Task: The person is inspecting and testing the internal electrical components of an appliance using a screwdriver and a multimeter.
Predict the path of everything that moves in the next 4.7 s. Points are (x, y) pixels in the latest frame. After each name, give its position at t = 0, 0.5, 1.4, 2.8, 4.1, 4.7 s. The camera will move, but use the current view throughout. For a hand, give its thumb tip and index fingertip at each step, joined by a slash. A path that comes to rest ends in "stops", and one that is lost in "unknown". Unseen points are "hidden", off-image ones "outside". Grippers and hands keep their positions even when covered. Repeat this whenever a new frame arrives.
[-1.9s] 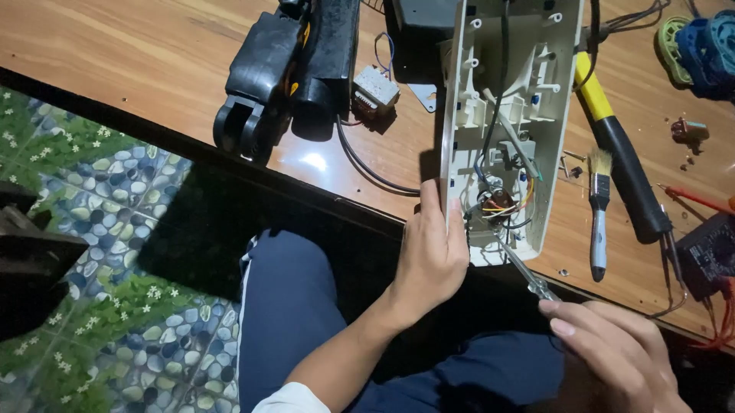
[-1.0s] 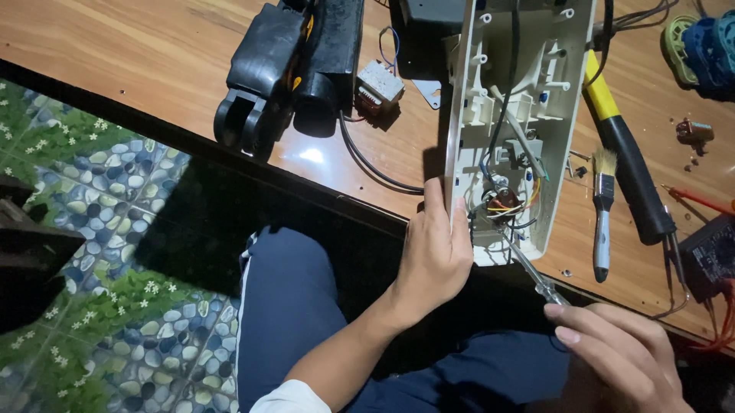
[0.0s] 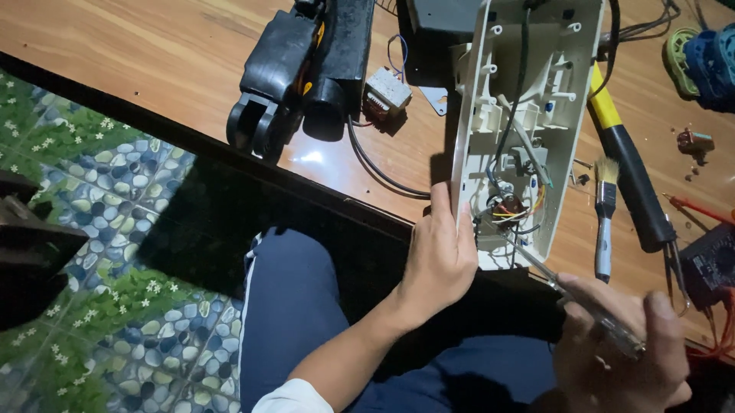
clear-handled screwdriver: (571, 295) (563, 293) (560, 290) (567, 289) (560, 288) (559, 286)
left hand: (466, 208)/(465, 190) (464, 208)/(461, 203) (464, 208)/(464, 208) (469, 208)/(471, 203) (471, 209)/(469, 209) (468, 208)/(469, 210)
right hand: (575, 310)/(661, 294) (581, 304)/(602, 295) (598, 322)/(604, 302) (570, 308)/(606, 312) (570, 342)/(614, 319) (593, 326)/(571, 270)

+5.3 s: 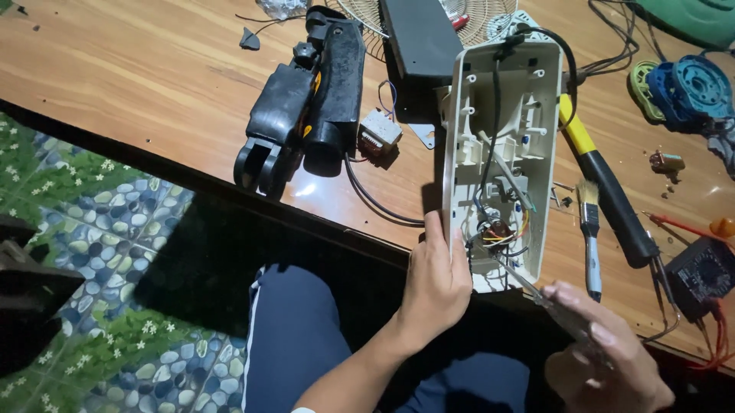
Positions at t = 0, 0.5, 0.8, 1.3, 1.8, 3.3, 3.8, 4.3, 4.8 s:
cream plastic fan housing: (502, 164) (502, 172) (507, 169) (511, 176) (507, 173) (518, 165) stops
clear-handled screwdriver: (550, 306) (551, 305) (565, 291) (602, 309) (595, 303) (561, 304) (555, 301) (560, 302) (561, 303)
left hand: (457, 234)/(459, 231) (460, 231)/(465, 223) (468, 228)/(471, 213) (473, 232)/(476, 225) (469, 231)/(473, 229) (458, 248)/(467, 257) (458, 247)/(465, 261) (460, 250)/(464, 266) (463, 249)/(463, 258)
right hand: (583, 339)/(562, 301) (556, 348)/(580, 329) (585, 327)/(613, 294) (592, 318)/(640, 315) (592, 327)/(612, 302) (563, 312)/(579, 317) (553, 313)/(567, 308) (554, 310)/(576, 323) (553, 309)/(576, 322)

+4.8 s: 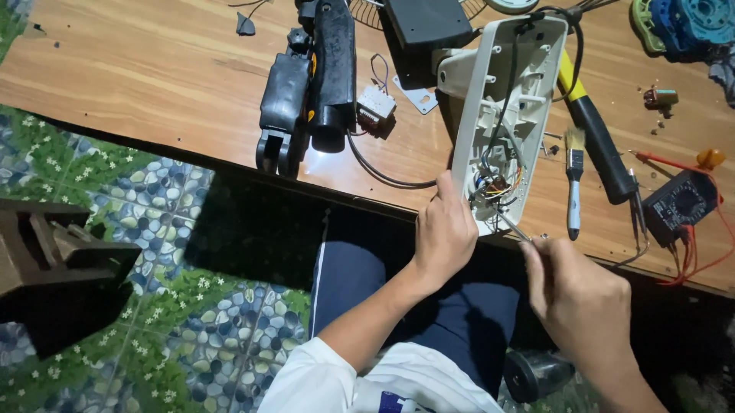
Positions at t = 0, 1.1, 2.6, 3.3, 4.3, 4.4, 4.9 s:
left hand: (456, 204)/(457, 211) (458, 205)/(457, 202) (461, 200)/(452, 178) (460, 200)/(451, 178) (461, 199)/(453, 179) (460, 200)/(451, 179) (459, 202)/(454, 190)
right hand: (525, 249)/(542, 257) (520, 257)/(546, 255) (527, 257)/(534, 234) (528, 249)/(533, 235) (529, 250)/(530, 232) (530, 253)/(530, 234) (529, 246)/(546, 265)

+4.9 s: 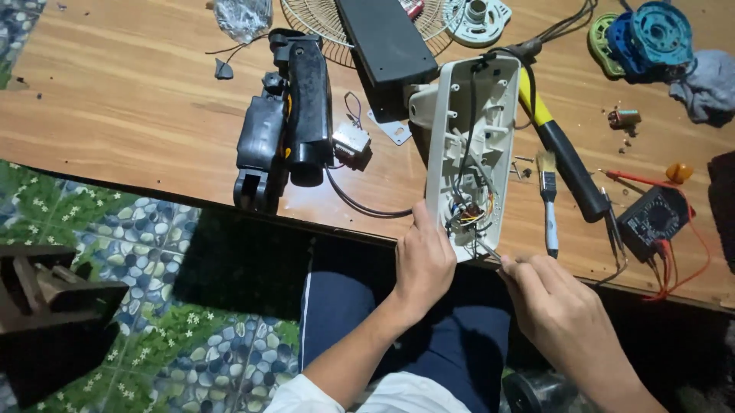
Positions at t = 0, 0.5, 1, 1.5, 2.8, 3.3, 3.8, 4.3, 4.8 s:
clear-handled screwdriver: (501, 262) (501, 262) (506, 261) (501, 262) (501, 256) (497, 252) (490, 252) (490, 247) (496, 247)
right hand: (504, 273)/(523, 290) (506, 274)/(524, 291) (509, 269)/(524, 283) (503, 269)/(521, 284) (514, 274)/(517, 282) (493, 271)/(509, 271) (501, 271)/(499, 270) (494, 262)/(499, 258) (497, 260)/(495, 250)

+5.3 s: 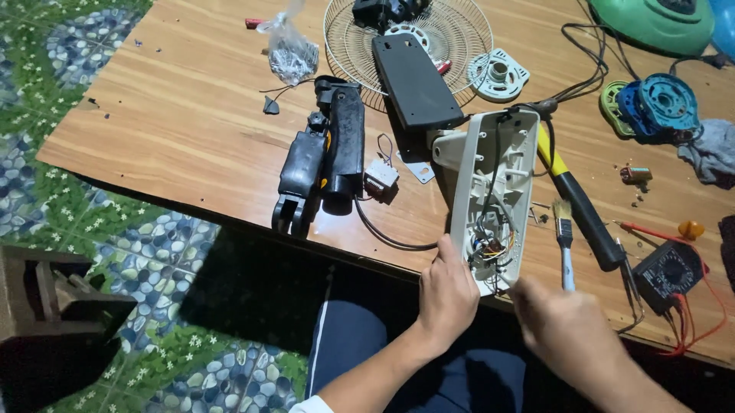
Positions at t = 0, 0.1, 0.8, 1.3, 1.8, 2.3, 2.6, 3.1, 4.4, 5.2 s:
clear-handled screwdriver: (512, 288) (521, 292) (511, 286) (507, 284) (529, 297) (518, 289) (521, 289) (528, 300) (534, 296) (525, 293)
right hand: (516, 302)/(520, 296) (519, 301)/(517, 288) (539, 295)/(525, 292) (529, 297)/(518, 287) (520, 313)/(526, 286) (536, 307)/(529, 285) (549, 315)/(525, 292) (543, 313)/(524, 301) (529, 309)/(541, 303) (535, 316)/(530, 294)

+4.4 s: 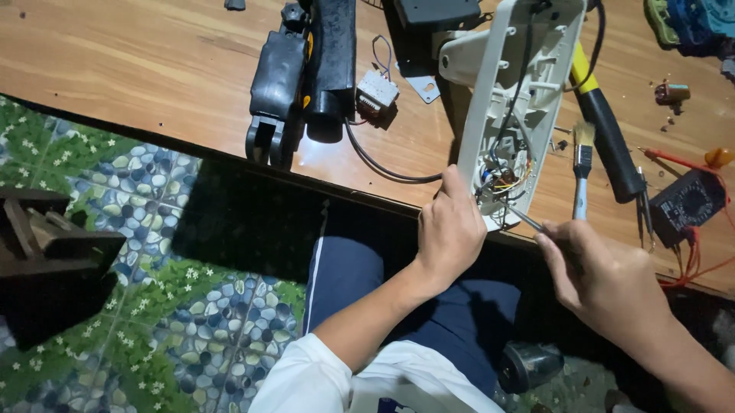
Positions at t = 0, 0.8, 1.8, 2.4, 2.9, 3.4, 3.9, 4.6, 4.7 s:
clear-handled screwdriver: (547, 233) (538, 229) (536, 232) (553, 231) (548, 228) (555, 231) (546, 227) (524, 215) (522, 217)
left hand: (466, 198)/(462, 195) (466, 199)/(458, 179) (465, 196)/(460, 183) (466, 196)/(459, 183) (468, 195)/(460, 183) (465, 194)/(460, 185) (465, 196)/(459, 184) stops
right hand: (540, 247)/(554, 239) (546, 253)/(543, 231) (539, 242)/(556, 258) (546, 252)/(566, 235) (541, 243)/(562, 242) (542, 244)/(557, 223) (536, 239)/(552, 233) (544, 238)/(534, 221) (565, 244)/(534, 217)

